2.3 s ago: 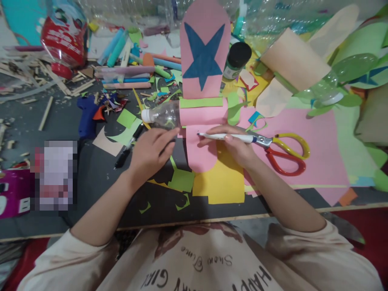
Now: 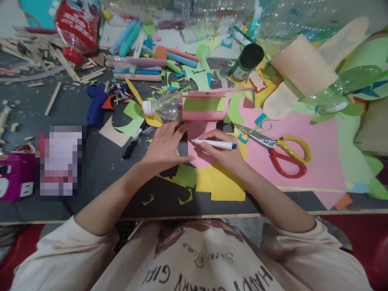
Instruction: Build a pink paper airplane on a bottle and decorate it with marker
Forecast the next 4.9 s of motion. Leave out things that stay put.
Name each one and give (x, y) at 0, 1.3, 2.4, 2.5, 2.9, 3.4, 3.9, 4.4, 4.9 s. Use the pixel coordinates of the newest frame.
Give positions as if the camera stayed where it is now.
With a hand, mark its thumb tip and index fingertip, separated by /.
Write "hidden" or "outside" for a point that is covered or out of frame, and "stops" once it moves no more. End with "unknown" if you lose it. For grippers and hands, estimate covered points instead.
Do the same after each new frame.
white marker with blue end: (214, 144) (235, 139) (244, 147) (242, 146) (240, 147) (238, 149) (226, 160) (217, 169) (218, 168)
right hand: (199, 144)/(199, 145) (218, 138)/(220, 142) (225, 141)/(227, 142) (223, 142)/(225, 143) (223, 143)/(223, 144) (222, 145)/(222, 148) (209, 155)/(209, 160) (201, 164)/(199, 169) (201, 165)/(199, 167)

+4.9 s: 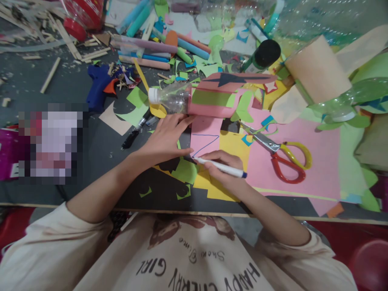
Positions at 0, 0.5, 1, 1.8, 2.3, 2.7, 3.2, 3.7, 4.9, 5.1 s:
white marker with blue end: (220, 167) (235, 135) (231, 133) (227, 140) (224, 144) (222, 152) (220, 158) (233, 138) (234, 137) (237, 141)
right hand: (203, 162)/(200, 164) (225, 130)/(221, 125) (219, 132)/(218, 127) (215, 136)/(211, 135) (212, 143)/(208, 143) (209, 151)/(205, 152) (205, 160)/(202, 160) (221, 135)/(218, 132) (222, 135)/(219, 139) (228, 137)/(224, 144)

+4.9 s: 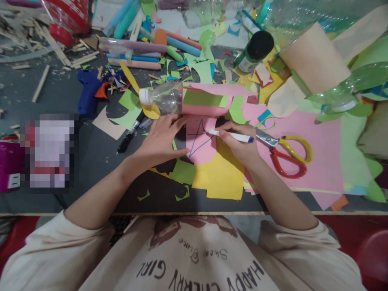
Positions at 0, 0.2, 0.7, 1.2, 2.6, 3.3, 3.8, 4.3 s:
white marker with blue end: (230, 135) (234, 138) (237, 143) (237, 144) (213, 143) (229, 145) (237, 147) (239, 147)
right hand: (218, 133)/(215, 137) (224, 135)/(221, 142) (227, 142)/(226, 150) (228, 143)/(227, 151) (201, 143)/(199, 143) (215, 147)/(218, 151) (223, 150)/(227, 154) (227, 150)/(229, 154)

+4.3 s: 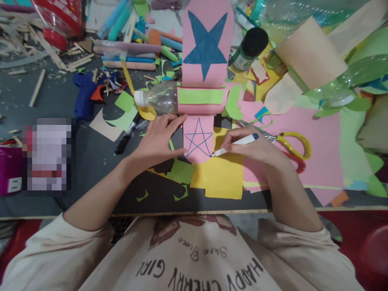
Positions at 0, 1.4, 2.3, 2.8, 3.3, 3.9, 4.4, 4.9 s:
white marker with blue end: (236, 145) (225, 128) (223, 132) (222, 137) (225, 134) stops
right hand: (224, 149)/(227, 153) (215, 127)/(212, 124) (212, 130)/(210, 130) (210, 135)/(207, 136) (213, 132)/(211, 133) stops

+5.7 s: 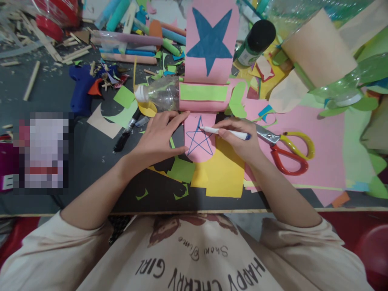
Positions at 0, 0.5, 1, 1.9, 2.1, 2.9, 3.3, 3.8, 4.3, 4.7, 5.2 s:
white marker with blue end: (226, 133) (228, 127) (227, 130) (226, 134) (226, 133) (226, 133) (228, 132) (228, 129) (229, 129) (229, 132) (234, 127)
left hand: (186, 147)/(188, 113) (187, 147)/(188, 113) (187, 148)/(188, 113) (187, 148)/(188, 113) (187, 148)/(188, 113) (187, 147)/(188, 114) (187, 148)/(188, 114) (188, 147)/(188, 114) (188, 147)/(188, 114) (186, 147)/(187, 114) (181, 130)/(184, 115)
right hand: (215, 130)/(210, 132) (218, 125)/(215, 124) (217, 128)/(213, 128) (214, 132)/(211, 135) (215, 131)/(211, 134) (216, 130)/(213, 133) (216, 129)/(213, 132) (218, 126)/(215, 126) (219, 126)/(217, 127) (218, 130)/(215, 133) (225, 125)/(222, 126)

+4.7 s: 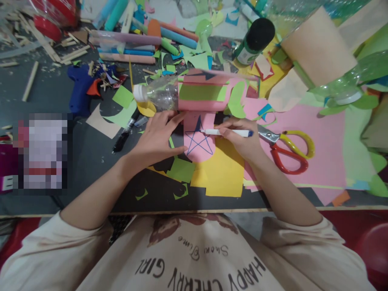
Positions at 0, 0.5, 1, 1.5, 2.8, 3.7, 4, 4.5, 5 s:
bottle airplane with pink paper wings: (196, 95) (196, 92) (200, 87) (197, 90) stops
left hand: (185, 147)/(186, 114) (180, 130)/(183, 115) (192, 111)/(198, 83) (194, 115)/(197, 80) stops
right hand: (217, 129)/(215, 132) (224, 125)/(221, 126) (217, 134)/(206, 134) (221, 130)/(213, 131) (213, 123)/(212, 123) (213, 125)/(213, 126) stops

